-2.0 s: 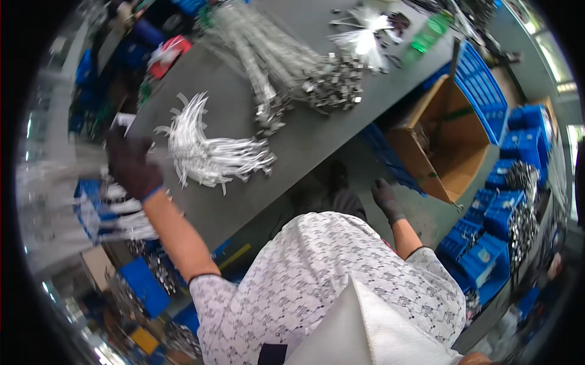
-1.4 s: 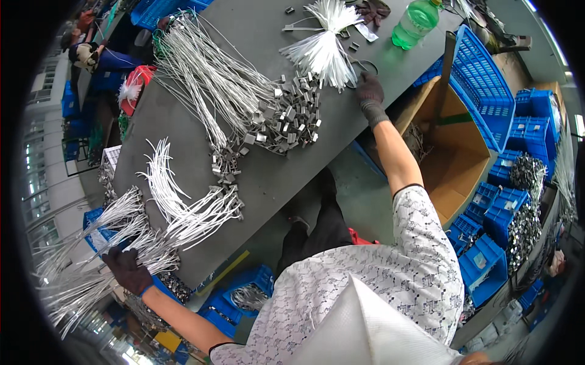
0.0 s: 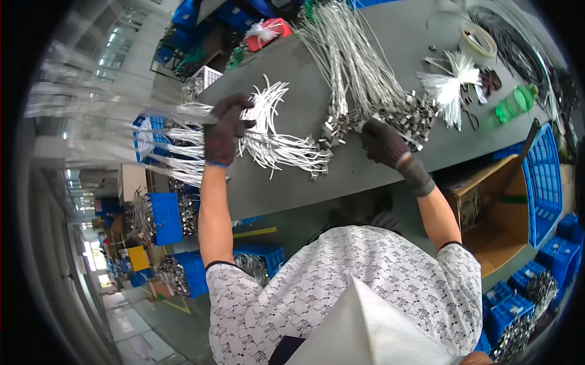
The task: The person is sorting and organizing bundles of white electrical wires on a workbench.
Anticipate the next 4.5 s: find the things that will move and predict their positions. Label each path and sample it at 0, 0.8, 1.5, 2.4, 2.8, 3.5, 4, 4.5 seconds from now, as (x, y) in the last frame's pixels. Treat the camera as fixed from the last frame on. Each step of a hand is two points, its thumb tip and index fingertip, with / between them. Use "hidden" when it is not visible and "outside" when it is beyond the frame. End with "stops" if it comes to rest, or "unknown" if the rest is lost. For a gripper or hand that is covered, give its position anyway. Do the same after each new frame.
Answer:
bundle of white-sleeved wires: (197, 116) (209, 138) (243, 140) (227, 137) (229, 136) (241, 133) (241, 136) (244, 140)
white tie strip: hidden (228, 168) (261, 158) (229, 128) (225, 133) (241, 132) (238, 131) (244, 131)
left hand: (237, 107)/(245, 98) (229, 142)/(235, 147) (231, 142)/(239, 145) (225, 121)/(231, 115) (235, 131)/(237, 121) (209, 119)/(223, 116) (235, 125)/(244, 117) (243, 132)/(242, 119)
right hand: (363, 138)/(365, 138) (232, 173)/(233, 164) (262, 164)/(270, 172) (233, 129)/(236, 131) (241, 132)/(237, 132) (267, 125)/(268, 120) (243, 133)/(247, 132) (250, 141)/(247, 132)

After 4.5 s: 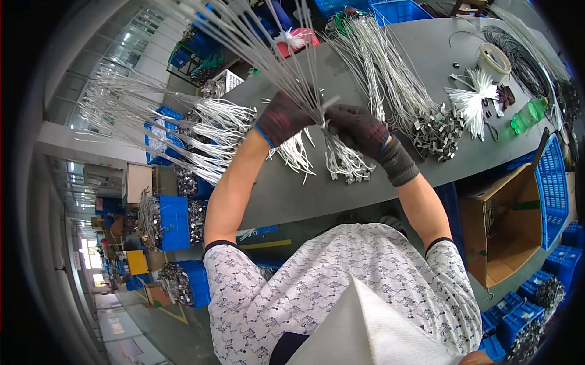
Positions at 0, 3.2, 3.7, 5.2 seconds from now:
bundle of white-sleeved wires: (322, 120) (174, 114) (191, 119) (177, 119)
left hand: (319, 113)/(321, 101) (157, 76)/(166, 78) (200, 113)/(195, 121) (299, 192)/(301, 193)
right hand: (334, 121)/(326, 113) (412, 245)/(411, 247) (387, 242)/(386, 242) (376, 147)/(381, 140)

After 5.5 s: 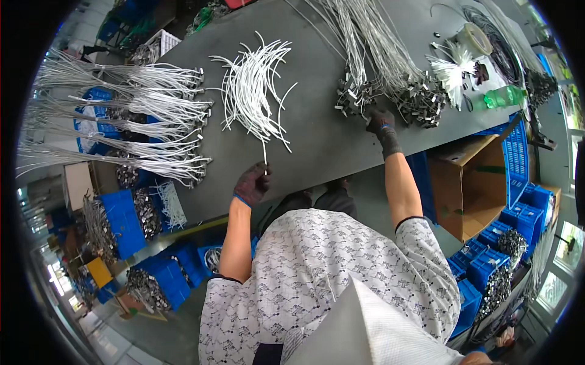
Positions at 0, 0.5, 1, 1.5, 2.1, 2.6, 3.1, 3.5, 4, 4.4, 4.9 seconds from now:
white sleeve tube: (263, 146) (284, 127) (338, 143) (345, 80) (344, 103) (340, 116) (319, 102) stops
thin wire with metal terminal: (352, 55) (362, 75) (382, 193) (394, 211) (362, 191) (325, 56) (311, 61) stops
white sleeve tube: hidden hidden hidden hidden hidden hidden hidden (279, 110) (305, 119) (349, 136) (331, 70)
thin wire with metal terminal: hidden hidden hidden hidden hidden hidden hidden (365, 74) (383, 165) (389, 192) (388, 199)
left hand: (265, 164)/(267, 164) (292, 154)/(293, 154) (368, 166)/(368, 166) (372, 104)/(369, 107) (357, 145)/(357, 148) (349, 157)/(350, 159) (323, 131)/(315, 132) (290, 147)/(283, 150) (321, 156)/(323, 154) (382, 160)/(381, 159) (364, 106)/(360, 107)
right hand: (369, 121)/(373, 116) (357, 135)/(361, 132) (394, 271)/(395, 271) (398, 291)/(399, 289) (389, 274)/(392, 275) (352, 161)/(351, 160) (362, 118)/(371, 114) (369, 133)/(371, 136) (388, 271)/(390, 273) (397, 294)/(397, 290) (411, 284)/(410, 281)

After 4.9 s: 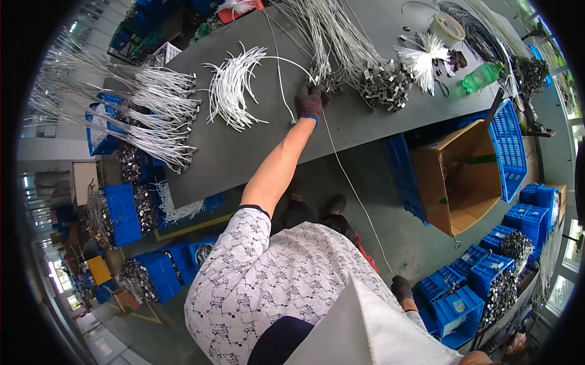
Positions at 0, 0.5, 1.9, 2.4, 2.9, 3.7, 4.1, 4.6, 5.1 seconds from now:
white sleeve tube: (288, 61) (310, 109) (287, 100) stops
thin wire with metal terminal: (346, 173) (289, 65) (279, 66) stops
white sleeve tube: hidden hidden (258, 112) (278, 107) (320, 113) (319, 120) (298, 97) (283, 87) (283, 87)
thin wire with metal terminal: hidden hidden (322, 44) (343, 130) (355, 183) (302, 93) (278, 62) (287, 56) (287, 56)
thin wire with metal terminal: hidden hidden hidden hidden hidden hidden hidden (334, 58) (331, 87)
left hand: (317, 88)/(315, 90) (325, 146)/(325, 144) (279, 137)/(280, 140) (302, 132)/(303, 134) (348, 127)/(348, 131) (337, 158)/(336, 159) (306, 136)/(312, 136) (274, 121)/(270, 122) (255, 128)/(255, 131)
right hand: (394, 283)/(393, 280) (333, 147)/(336, 144) (326, 103)/(329, 102) (366, 237)/(367, 236) (374, 297)/(377, 298) (344, 176)/(347, 174) (320, 123)/(314, 129) (335, 106)/(340, 105) (335, 142)/(338, 145)

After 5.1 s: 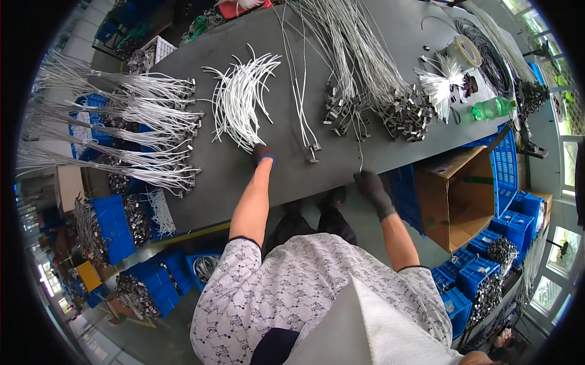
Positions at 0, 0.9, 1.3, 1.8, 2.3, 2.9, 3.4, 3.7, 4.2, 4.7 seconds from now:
white sleeve tube: (245, 128) (358, 150) (326, 93) (307, 91) (342, 131) (344, 147) (303, 122) stops
thin wire with metal terminal: (355, 114) (382, 212) (379, 218) (361, 203) (357, 210) (344, 115) (305, 86) (311, 87) stops
white sleeve tube: hidden hidden hidden hidden hidden hidden hidden (279, 92) (282, 96) (291, 126)
thin wire with metal terminal: hidden hidden hidden hidden hidden hidden hidden hidden (371, 89) (367, 133)
left hand: (265, 148)/(264, 151) (361, 164)/(361, 166) (357, 116)/(355, 117) (333, 112)/(329, 114) (349, 167)/(348, 165) (347, 166)/(348, 170) (308, 139)/(310, 143) (295, 129)/(291, 131) (280, 130)/(274, 133) (306, 160)/(308, 160)
right hand: (357, 175)/(358, 176) (381, 302)/(382, 302) (383, 297)/(384, 298) (379, 294)/(380, 296) (375, 288)/(375, 289) (367, 171)/(348, 170) (359, 152)/(366, 147) (375, 132)/(378, 125) (369, 131)/(371, 129) (376, 206)/(376, 207)

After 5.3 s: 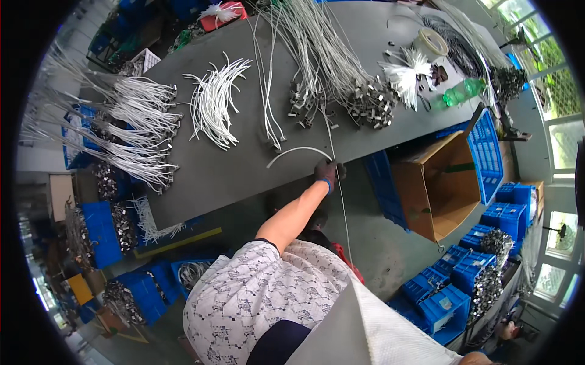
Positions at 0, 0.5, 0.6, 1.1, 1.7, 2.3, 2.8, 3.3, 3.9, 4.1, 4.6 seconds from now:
white sleeve tube: (299, 148) (283, 83) (272, 81) (280, 98) (280, 116) (286, 112) stops
thin wire with metal terminal: (341, 192) (356, 201) (346, 199) (315, 181) (257, 79) (277, 87) stops
white sleeve tube: hidden hidden hidden hidden hidden (218, 121) (212, 130) (278, 133) (281, 85) (271, 82) (284, 112)
thin wire with metal terminal: hidden hidden hidden hidden hidden (320, 77) (322, 117) (342, 187) (346, 194) (339, 197) (306, 152)
left hand: (337, 160)/(338, 162) (321, 101)/(317, 105) (308, 98)/(302, 102) (308, 139)/(307, 138) (298, 161)/(300, 162) (242, 139)/(236, 140) (235, 153)/(233, 155) (302, 161)/(305, 162) (314, 107)/(314, 112) (307, 104)/(301, 106) (306, 149)/(306, 143)
right hand: (364, 293)/(364, 292) (378, 298)/(377, 297) (377, 297)/(377, 295) (359, 281)/(359, 281) (302, 153)/(304, 159) (327, 127)/(332, 123) (329, 183)/(327, 179) (366, 290)/(367, 288) (393, 293)/(394, 293) (392, 286)/(392, 287) (353, 236)/(354, 233)

